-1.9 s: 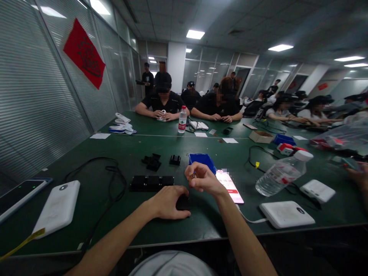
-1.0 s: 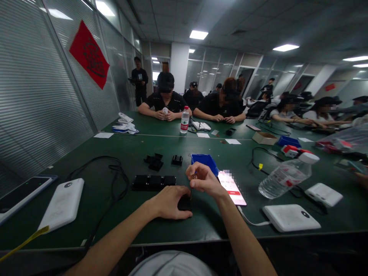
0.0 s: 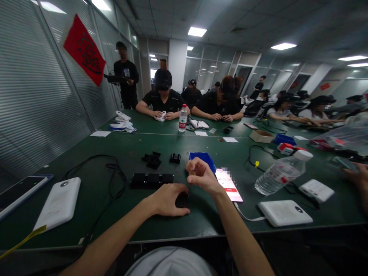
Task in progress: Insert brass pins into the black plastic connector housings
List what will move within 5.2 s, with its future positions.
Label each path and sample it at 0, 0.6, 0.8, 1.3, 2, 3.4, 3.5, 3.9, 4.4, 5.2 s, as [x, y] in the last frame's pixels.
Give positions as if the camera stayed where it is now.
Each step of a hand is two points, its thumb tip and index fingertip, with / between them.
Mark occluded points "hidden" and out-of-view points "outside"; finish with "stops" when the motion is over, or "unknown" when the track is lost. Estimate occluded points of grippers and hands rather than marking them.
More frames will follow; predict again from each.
right hand: [186, 180]/[193, 170] [186, 181]/[194, 171] [187, 181]/[194, 171] [195, 169]/[189, 170] [189, 174]/[189, 170] [189, 171]/[192, 168] [189, 172]/[189, 170] [195, 175]/[190, 175] [196, 168]/[190, 170] [197, 169]/[194, 173]

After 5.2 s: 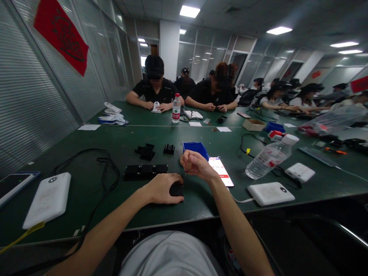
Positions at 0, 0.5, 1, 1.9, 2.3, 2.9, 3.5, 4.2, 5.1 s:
left hand: [182, 199]/[182, 186] [182, 199]/[182, 186] [183, 199]/[182, 186] [187, 191]/[189, 181] [184, 180]/[187, 183] [184, 180]/[184, 181] [182, 180]/[183, 184] [184, 182]/[183, 183] [184, 183]/[184, 184]
right hand: [190, 156]/[187, 161] [190, 151]/[183, 161] [188, 155]/[186, 161] [188, 156]/[185, 163] [188, 157]/[185, 163] [185, 184]/[181, 172] [185, 181]/[183, 173] [185, 184]/[180, 172] [186, 184]/[180, 171]

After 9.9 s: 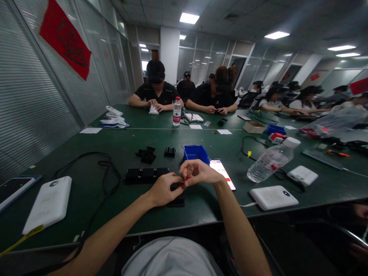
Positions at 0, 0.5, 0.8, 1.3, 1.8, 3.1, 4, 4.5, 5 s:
small screwdriver with amber handle: [189, 172] [186, 173] [187, 172] [187, 172] [189, 172] [195, 154] [185, 160] [183, 161] [184, 171]
left hand: [184, 186]/[185, 187] [183, 185]/[185, 188] [185, 185]/[186, 188] [185, 187]/[185, 188] [186, 204]/[187, 188] stops
right hand: [186, 187]/[181, 174] [186, 185]/[182, 175] [187, 185]/[183, 175] [186, 186]/[180, 173] [187, 183]/[180, 172] [188, 153]/[185, 156] [183, 173]/[178, 160] [184, 159]/[178, 164] [182, 163]/[175, 172]

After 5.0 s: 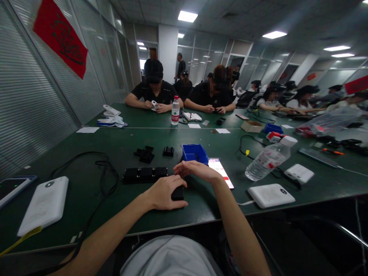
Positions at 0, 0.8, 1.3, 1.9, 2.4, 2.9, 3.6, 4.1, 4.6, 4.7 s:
small screwdriver with amber handle: [182, 170] [183, 166] [184, 161] [178, 162] [177, 169] [180, 172] stops
right hand: [180, 162]/[174, 171] [181, 158]/[178, 162] [183, 169]/[173, 161] [180, 168]/[172, 158] [179, 170]/[176, 169] [184, 157]/[185, 156] [182, 162]/[188, 163] [183, 159]/[186, 162] [183, 157]/[186, 156] [184, 159]/[186, 154]

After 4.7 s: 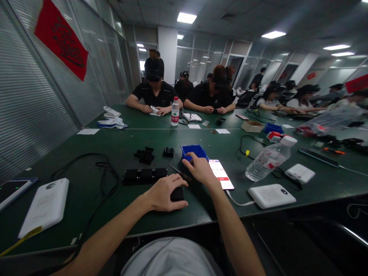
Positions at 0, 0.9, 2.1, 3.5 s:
left hand: [186, 204]/[188, 187] [185, 206]/[188, 188] [178, 197]/[187, 181] [181, 196]/[186, 185]
right hand: [183, 160]/[186, 155] [191, 164]/[186, 156] [197, 191]/[200, 182] [186, 193]/[187, 193]

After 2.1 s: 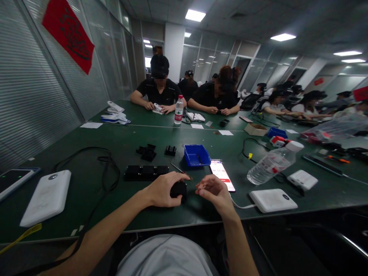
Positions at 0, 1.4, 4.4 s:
left hand: [179, 196]/[189, 180] [182, 195]/[188, 185] [183, 197]/[186, 194]
right hand: [199, 191]/[202, 182] [187, 192]/[188, 193] unknown

